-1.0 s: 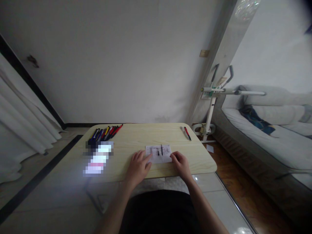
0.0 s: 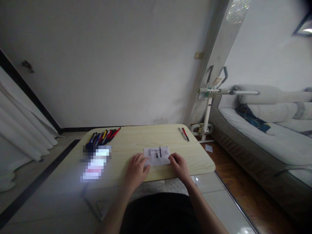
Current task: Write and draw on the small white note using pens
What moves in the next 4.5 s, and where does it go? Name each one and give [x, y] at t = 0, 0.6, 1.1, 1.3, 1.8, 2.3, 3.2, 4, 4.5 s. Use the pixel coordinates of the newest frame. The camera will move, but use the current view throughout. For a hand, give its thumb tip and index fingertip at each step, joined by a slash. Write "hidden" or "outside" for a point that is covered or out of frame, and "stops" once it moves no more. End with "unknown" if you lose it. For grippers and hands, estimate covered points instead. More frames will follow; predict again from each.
short black pen part: [157, 155] [157, 155] [157, 155] [157, 155] [157, 155] [156, 154] [163, 158] [166, 158] [167, 158]
left hand: [149, 166]/[150, 159] [156, 157]/[157, 153] [157, 157]/[158, 153] [157, 157]/[158, 152] [158, 157]/[159, 153] [157, 157]/[157, 154] [165, 160]/[163, 158] [156, 153]/[157, 155] [158, 157]/[159, 157]
right hand: [171, 157]/[170, 161] [171, 157]/[170, 161] [172, 157]/[170, 161] [171, 157]/[170, 161] [171, 157]/[170, 161] [171, 157]/[170, 161] [168, 164]/[166, 161] [169, 161]/[168, 160] [169, 160]/[168, 159]

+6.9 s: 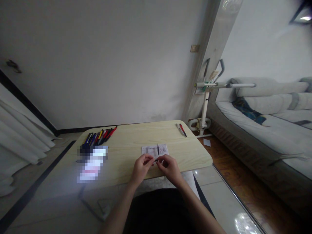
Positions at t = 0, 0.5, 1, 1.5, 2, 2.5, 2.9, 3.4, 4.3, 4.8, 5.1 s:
clear pen barrel: hidden hidden hidden hidden [147, 150] [147, 147] [144, 150] [147, 153] [150, 154] [149, 156] [146, 156]
left hand: [154, 160]/[153, 159] [156, 160]/[155, 159] [153, 156]/[154, 154] [151, 151]/[145, 153] [153, 151]/[147, 152] [148, 146]/[148, 152] [146, 151]/[147, 152] [148, 154]/[149, 156] [152, 157]/[147, 148] [150, 155]/[147, 148] [146, 154]/[144, 148]

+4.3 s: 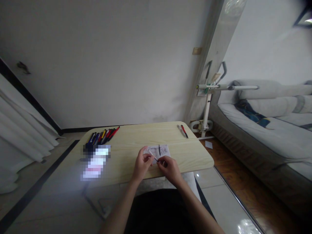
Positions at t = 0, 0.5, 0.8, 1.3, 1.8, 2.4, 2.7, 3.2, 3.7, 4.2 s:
clear pen barrel: [152, 154] [151, 156] [148, 156] [141, 154] [140, 153] [139, 153] [138, 152] [140, 152] [142, 152] [143, 152]
left hand: [154, 157]/[149, 148] [152, 155]/[149, 148] [148, 153]/[146, 147] [139, 150]/[139, 147] [138, 150]/[138, 148] [138, 150]/[138, 147] [137, 150]/[137, 148] [139, 151]/[135, 145] [142, 152]/[138, 145] [144, 153]/[142, 146]
right hand: [159, 164]/[158, 162] [158, 164]/[158, 163] [157, 165]/[159, 163] [158, 164]/[158, 165] [158, 163]/[158, 165] [160, 162]/[158, 163] [162, 153]/[161, 153] [161, 148]/[163, 149] stops

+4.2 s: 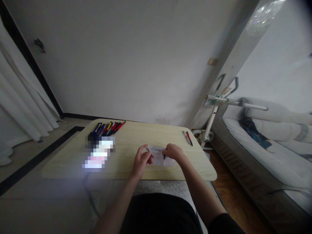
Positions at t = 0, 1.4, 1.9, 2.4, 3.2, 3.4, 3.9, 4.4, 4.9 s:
thin black pen refill: [164, 155] [170, 149] [173, 150] [174, 153] [173, 153] [173, 153] [176, 153] [175, 154] [174, 155]
right hand: [166, 152]/[167, 151] [170, 149]/[169, 147] [173, 151]/[171, 149] [174, 152]/[174, 151] [174, 152]/[174, 153] [174, 153]/[174, 153] [176, 153]/[177, 153] [176, 154]/[177, 156] [176, 155]/[177, 156]

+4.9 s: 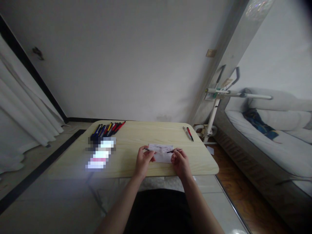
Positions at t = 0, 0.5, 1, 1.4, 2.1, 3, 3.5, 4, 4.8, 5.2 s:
clear pen barrel: [150, 150] [150, 150] [150, 151] [146, 149] [145, 149] [144, 148] [144, 149] [145, 149] [147, 149] [148, 149]
left hand: [153, 152]/[149, 148] [153, 152]/[149, 149] [153, 152]/[150, 148] [144, 148]/[145, 149] [145, 148]/[145, 147] [139, 148]/[146, 147] [140, 148]/[146, 147] [143, 149]/[146, 147] [149, 151]/[151, 148] [150, 151]/[152, 149]

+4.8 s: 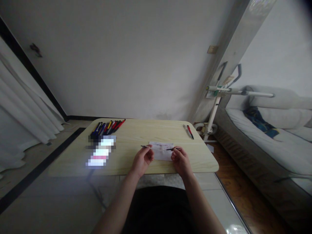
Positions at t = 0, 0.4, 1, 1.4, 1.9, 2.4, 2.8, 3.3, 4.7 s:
thin black pen refill: [173, 149] [172, 149] [170, 150] [167, 151] [165, 152] [163, 152] [162, 152] [161, 152] [153, 145]
left hand: [149, 149]/[151, 146] [150, 149]/[152, 147] [152, 150]/[152, 147] [152, 150]/[153, 147] [154, 151]/[156, 148] [155, 152]/[157, 149] [155, 152]/[157, 149] [155, 152]/[157, 149] [147, 147]/[149, 146]
right hand: [175, 150]/[177, 149] [174, 151]/[175, 150] [172, 152]/[172, 150] [169, 154]/[170, 152] [167, 154]/[168, 154] [167, 154]/[168, 154] [166, 155]/[167, 155] stops

